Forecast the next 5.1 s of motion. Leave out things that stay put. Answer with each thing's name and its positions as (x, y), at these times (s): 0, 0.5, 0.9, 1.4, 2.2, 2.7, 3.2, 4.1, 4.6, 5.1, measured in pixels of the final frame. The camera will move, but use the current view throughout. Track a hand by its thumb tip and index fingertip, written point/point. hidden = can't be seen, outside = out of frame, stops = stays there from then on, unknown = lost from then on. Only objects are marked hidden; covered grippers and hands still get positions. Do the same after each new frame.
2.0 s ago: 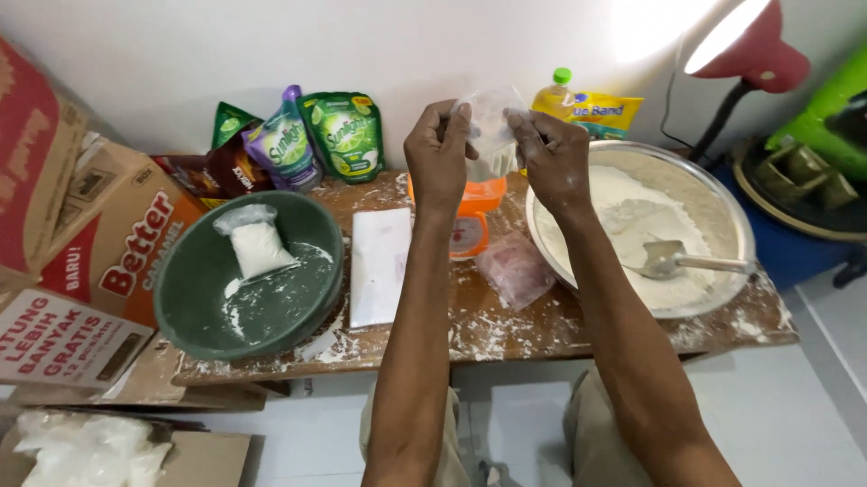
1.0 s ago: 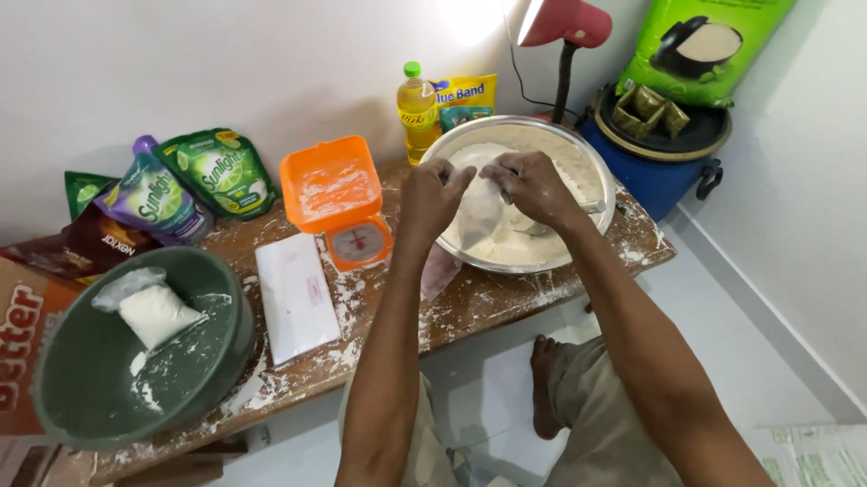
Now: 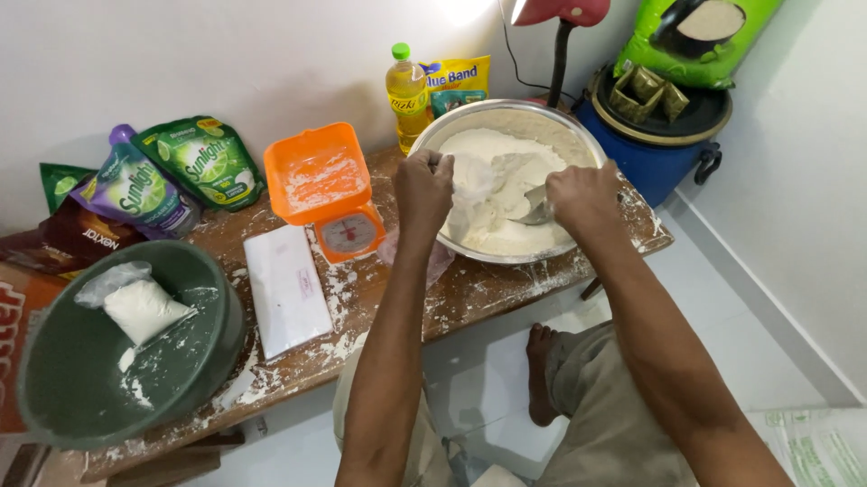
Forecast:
small clear plastic bag of flour: (467, 196) (470, 200) (472, 202) (489, 199) (495, 199) (497, 205) (491, 200) (481, 193) (479, 180) (483, 188)
metal scoop: (539, 204) (556, 188) (525, 207) (539, 197) (572, 182) (533, 189) (503, 186) (539, 208) (529, 210) (529, 210)
left hand: (451, 159)/(453, 166) (456, 164)/(455, 172) (458, 164)/(456, 172) (479, 173)/(472, 181) (487, 170)/(475, 165) (491, 175)/(487, 175) (487, 177)/(486, 178) (458, 172)/(458, 179) (462, 152)/(464, 157) (474, 173)/(467, 169)
right hand: (562, 197)/(559, 207) (591, 184)/(590, 196) (552, 216)/(561, 221) (565, 208)/(569, 210) (612, 193)/(608, 202) (564, 200)/(571, 198) (515, 161)/(519, 165) (557, 208)/(558, 214) (505, 152)/(508, 165) (506, 153)/(498, 164)

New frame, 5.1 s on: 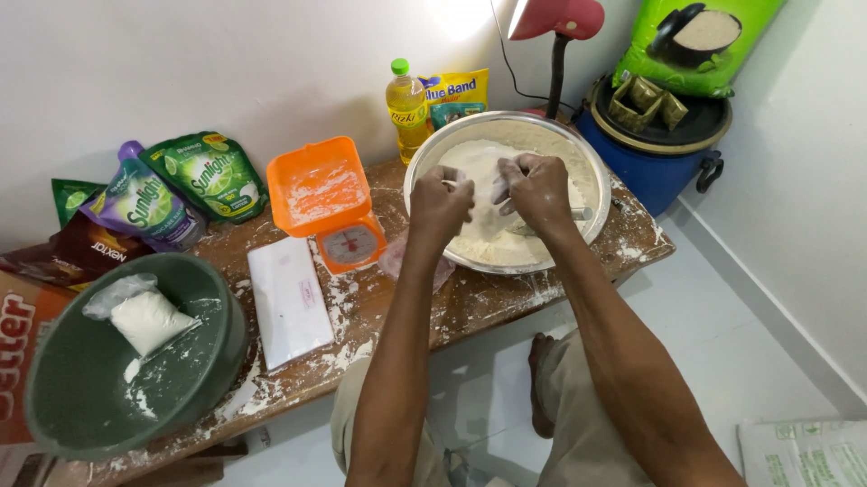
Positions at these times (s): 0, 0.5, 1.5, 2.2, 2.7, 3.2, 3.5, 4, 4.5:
small clear plastic bag of flour: (482, 200) (491, 187) (419, 165) (263, 162) (282, 169) (300, 176) (302, 183) (285, 167) (286, 167)
left hand: (473, 185)/(466, 182) (470, 157)/(470, 156) (393, 122)/(400, 124) (222, 120)/(236, 119) (246, 144)/(251, 145) (221, 151)/(245, 160) (294, 171)/(270, 164) (259, 152)/(275, 157) (270, 149)/(278, 156)
right hand: (504, 166)/(497, 177) (506, 172)/(507, 189) (447, 130)/(447, 162) (294, 110)/(298, 132) (295, 133)/(307, 159) (303, 133)/(331, 162) (322, 148)/(323, 157) (304, 131)/(300, 141) (291, 128)/(301, 151)

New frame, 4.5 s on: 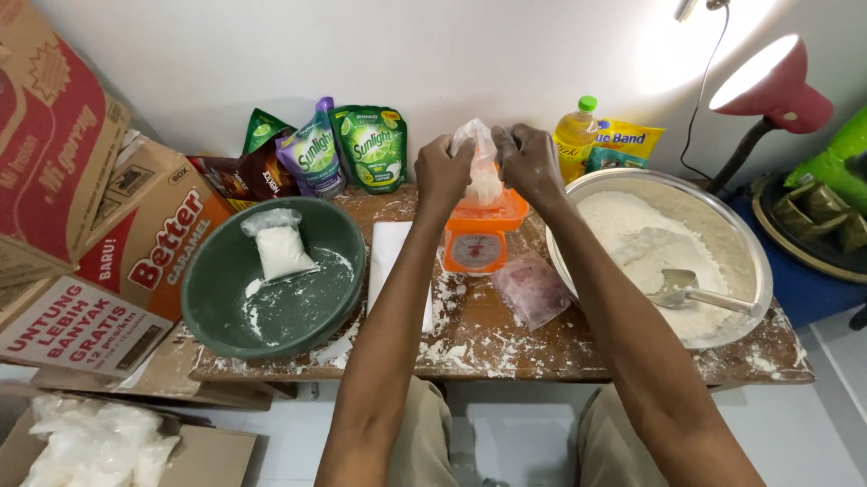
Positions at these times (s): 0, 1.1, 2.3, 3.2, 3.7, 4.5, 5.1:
small clear plastic bag of flour: (480, 165) (486, 169) (476, 170) (476, 170) (477, 167) (558, 178) (631, 263)
left hand: (469, 145)/(467, 152) (470, 160)/(473, 167) (450, 140)/(435, 135) (409, 173)/(414, 174) (463, 140)/(466, 144) (537, 133)/(540, 139) (637, 223)/(630, 231)
right hand: (498, 133)/(495, 155) (499, 147)/(500, 144) (504, 131)/(502, 158) (536, 179)/(529, 186) (485, 147)/(485, 156) (582, 128)/(574, 144) (659, 223)/(650, 227)

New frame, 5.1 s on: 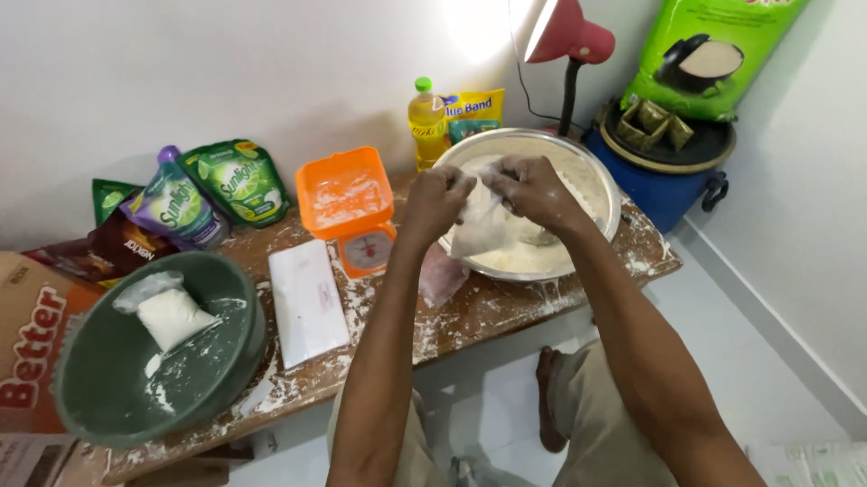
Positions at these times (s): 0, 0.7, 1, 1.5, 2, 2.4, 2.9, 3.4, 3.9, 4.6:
small clear plastic bag of flour: (478, 216) (491, 202) (496, 213) (488, 217) (495, 210) stops
metal scoop: (539, 233) (539, 233) (539, 233) (539, 233) (547, 228) (554, 219) (612, 204) (581, 211) (571, 205) (564, 197)
left hand: (472, 180)/(473, 189) (474, 170)/(473, 176) (486, 198)/(470, 191) (476, 188)/(473, 190) (480, 187)/(475, 187) (483, 192)/(478, 187) (485, 191)/(480, 185) stops
right hand: (490, 174)/(488, 180) (511, 180)/(509, 158) (501, 183)/(506, 148) (508, 199)/(500, 160) (567, 220)/(567, 231) (585, 214)/(581, 229) (657, 211)/(649, 231) (610, 216)/(607, 221) (596, 215)/(606, 218) (597, 208)/(604, 199)

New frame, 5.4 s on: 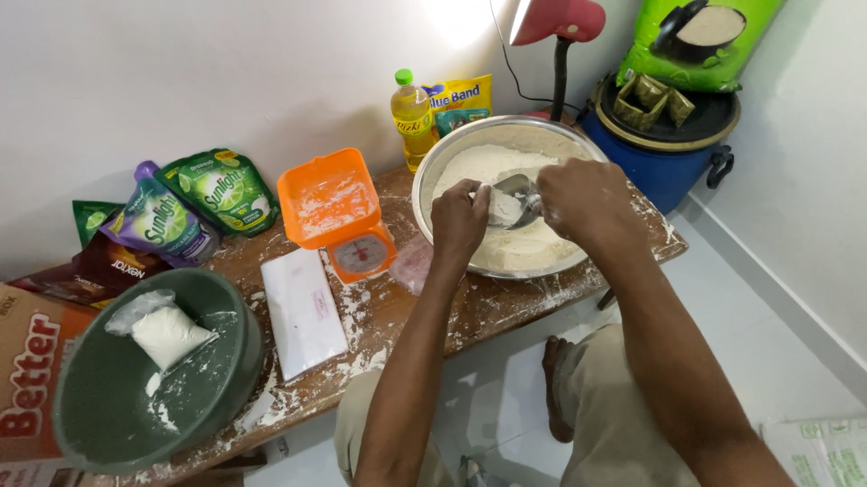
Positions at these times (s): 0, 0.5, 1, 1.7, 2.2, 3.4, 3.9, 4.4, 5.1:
small clear plastic bag of flour: (496, 214) (490, 207) (488, 203) (489, 204) (496, 201) (498, 192) (436, 182) (312, 155) (299, 180)
metal scoop: (513, 202) (496, 198) (567, 180) (540, 214) (529, 222) stops
left hand: (487, 186)/(485, 187) (479, 186)/(479, 188) (469, 182)/(469, 185) (480, 166)/(486, 170) (502, 175)/(469, 177) (479, 154)/(481, 158) (394, 136)/(402, 141) (246, 111)/(258, 113) (260, 153)/(269, 156)
right hand: (546, 203)/(549, 202) (513, 168)/(512, 182) (591, 192)/(608, 201) (533, 169)/(541, 172) (512, 164)/(508, 174) (522, 160)/(527, 180) (448, 134)/(462, 156) (325, 91)/(344, 119) (316, 143)/(330, 158)

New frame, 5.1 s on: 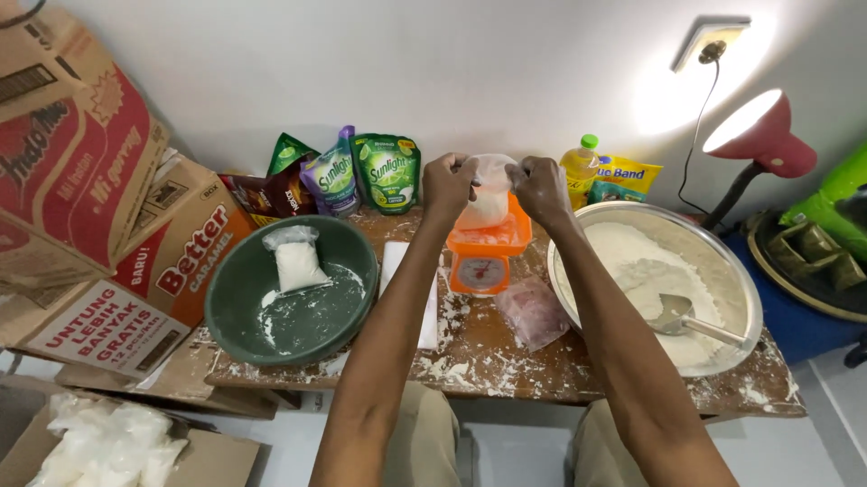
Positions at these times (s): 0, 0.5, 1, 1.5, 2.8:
left hand: (475, 161)/(477, 166) (481, 165)/(469, 167) (477, 151)/(477, 159) (484, 166)/(475, 167) (484, 174)/(483, 197)

